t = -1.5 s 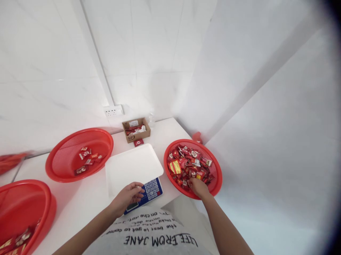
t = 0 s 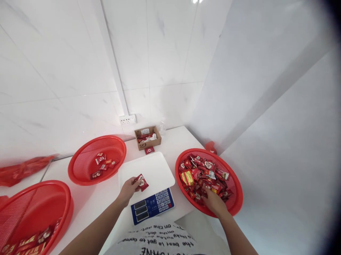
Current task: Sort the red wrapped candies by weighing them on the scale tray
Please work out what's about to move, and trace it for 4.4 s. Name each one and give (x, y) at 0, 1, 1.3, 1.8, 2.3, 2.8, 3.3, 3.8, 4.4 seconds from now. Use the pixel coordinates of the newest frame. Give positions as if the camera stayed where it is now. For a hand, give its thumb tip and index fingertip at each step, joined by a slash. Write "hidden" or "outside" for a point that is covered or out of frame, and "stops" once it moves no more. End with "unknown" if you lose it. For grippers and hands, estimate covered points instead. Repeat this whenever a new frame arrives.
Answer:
red candy packet with yellow patch: hidden hidden hidden hidden hidden hidden hidden (173, 179) (150, 176)
left hand: (144, 179)/(141, 182) (116, 173)/(117, 171) (99, 177)/(101, 176) (118, 181)/(116, 180) (148, 193)/(148, 182) (144, 191)/(145, 182) (144, 194)/(146, 186) (151, 190)/(152, 184) (151, 197)/(151, 182)
right hand: (203, 196)/(202, 188) (208, 195)/(203, 191) (208, 188)/(207, 184) (193, 194)/(192, 188) (190, 194)/(188, 195) (187, 195)/(185, 187) (189, 189)/(188, 185) (176, 173)/(175, 178) (166, 166)/(164, 166)

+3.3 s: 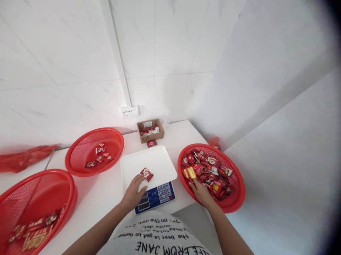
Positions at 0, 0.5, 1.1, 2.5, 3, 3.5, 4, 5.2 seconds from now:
red candy packet with yellow patch: hidden (176, 174) (152, 170) (152, 170) (152, 170) (152, 170) (147, 165) (147, 170)
dark red candy packet: hidden hidden (163, 171) (160, 164) stops
dark red candy packet: hidden hidden hidden hidden (178, 179) (159, 175) (155, 171) (153, 172)
left hand: (146, 187)/(147, 179) (153, 184)/(154, 177) (152, 190)/(152, 175) (147, 193)/(149, 185) (152, 196)/(153, 189) (154, 197)/(157, 183) (154, 181)/(157, 172) (153, 188)/(150, 170)
right hand: (190, 184)/(190, 180) (178, 167)/(178, 173) (169, 161)/(166, 161) (192, 192)/(190, 191) (181, 178)/(177, 178) (197, 189)/(196, 188) (196, 195)/(195, 196) (159, 170)/(159, 162)

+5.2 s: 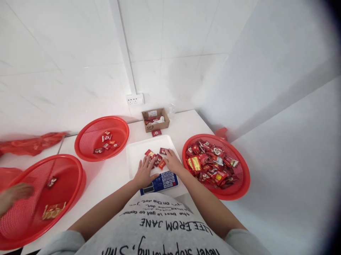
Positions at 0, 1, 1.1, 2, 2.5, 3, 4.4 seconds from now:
red plastic mesh basket: (40, 198) (40, 198) (40, 198) (40, 198) (40, 198) (40, 198) (8, 178)
small orange-red candy: (162, 164) hidden hidden hidden hidden (140, 162) (140, 162)
left hand: (157, 173)/(154, 157) (156, 166)/(161, 157) (152, 165)/(159, 157) (157, 158)/(157, 149) (155, 165)/(159, 156) (109, 158)/(107, 155) (59, 160)/(52, 145)
right hand: (163, 158)/(164, 150) (190, 171)/(189, 167) (189, 172)/(188, 168) (188, 172)/(188, 168) (188, 173)/(187, 168) (187, 174)/(187, 168) (190, 179)/(192, 172)

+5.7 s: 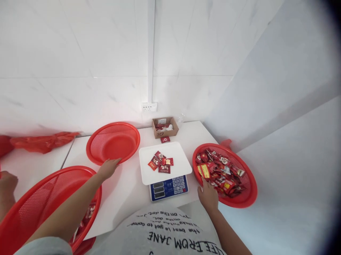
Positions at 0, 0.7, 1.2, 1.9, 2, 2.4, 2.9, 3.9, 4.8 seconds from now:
small orange-red candy: (152, 165) hidden hidden hidden hidden (155, 168) (156, 174) (121, 150) (121, 150)
left hand: (119, 163)/(122, 159) (162, 171)/(164, 156) (161, 160)/(161, 158) (160, 156)/(162, 162) (158, 155)/(161, 160) (153, 155)/(160, 158) (160, 162)/(162, 162) (142, 161)/(144, 160) (147, 169)/(148, 167)
right hand: (202, 186)/(203, 179) (163, 171)/(162, 159) (169, 159)/(169, 156) (162, 162)/(160, 161) (162, 163)/(161, 161) (164, 164)/(164, 157) (160, 173)/(162, 158) (202, 177)/(203, 174) (207, 175)/(210, 176)

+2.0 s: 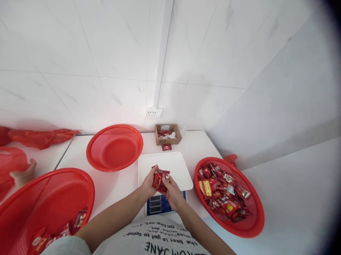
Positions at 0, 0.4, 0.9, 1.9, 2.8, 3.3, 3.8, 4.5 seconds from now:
small orange-red candy: hidden (153, 180) (154, 186) (119, 155) stops
large yellow and red packet: (205, 188) (205, 188) (205, 188) (205, 188) (205, 188) (208, 185) (183, 168) (159, 170)
left hand: (158, 166)/(162, 172) (154, 165)/(161, 171) (160, 174)/(162, 174) (141, 171)/(143, 170) (145, 180)/(147, 178) (146, 182)/(148, 180) (148, 185)/(150, 183) (148, 186)/(150, 184)
right hand: (163, 177)/(161, 173) (164, 179)/(165, 170) (159, 188)/(162, 170) (203, 195)/(204, 190) (209, 193)/(212, 194) (215, 190)/(216, 190) (199, 175)/(197, 172) unknown

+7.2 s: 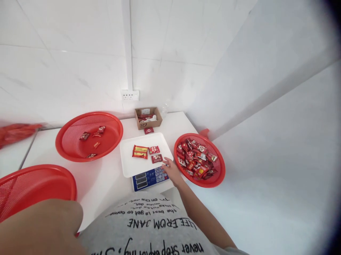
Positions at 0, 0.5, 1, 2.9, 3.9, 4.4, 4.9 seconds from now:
bright red candy packet: hidden hidden hidden (142, 168) (147, 162) (147, 160) (147, 159)
small orange-red candy: hidden hidden hidden hidden (175, 158) (164, 158) (153, 159)

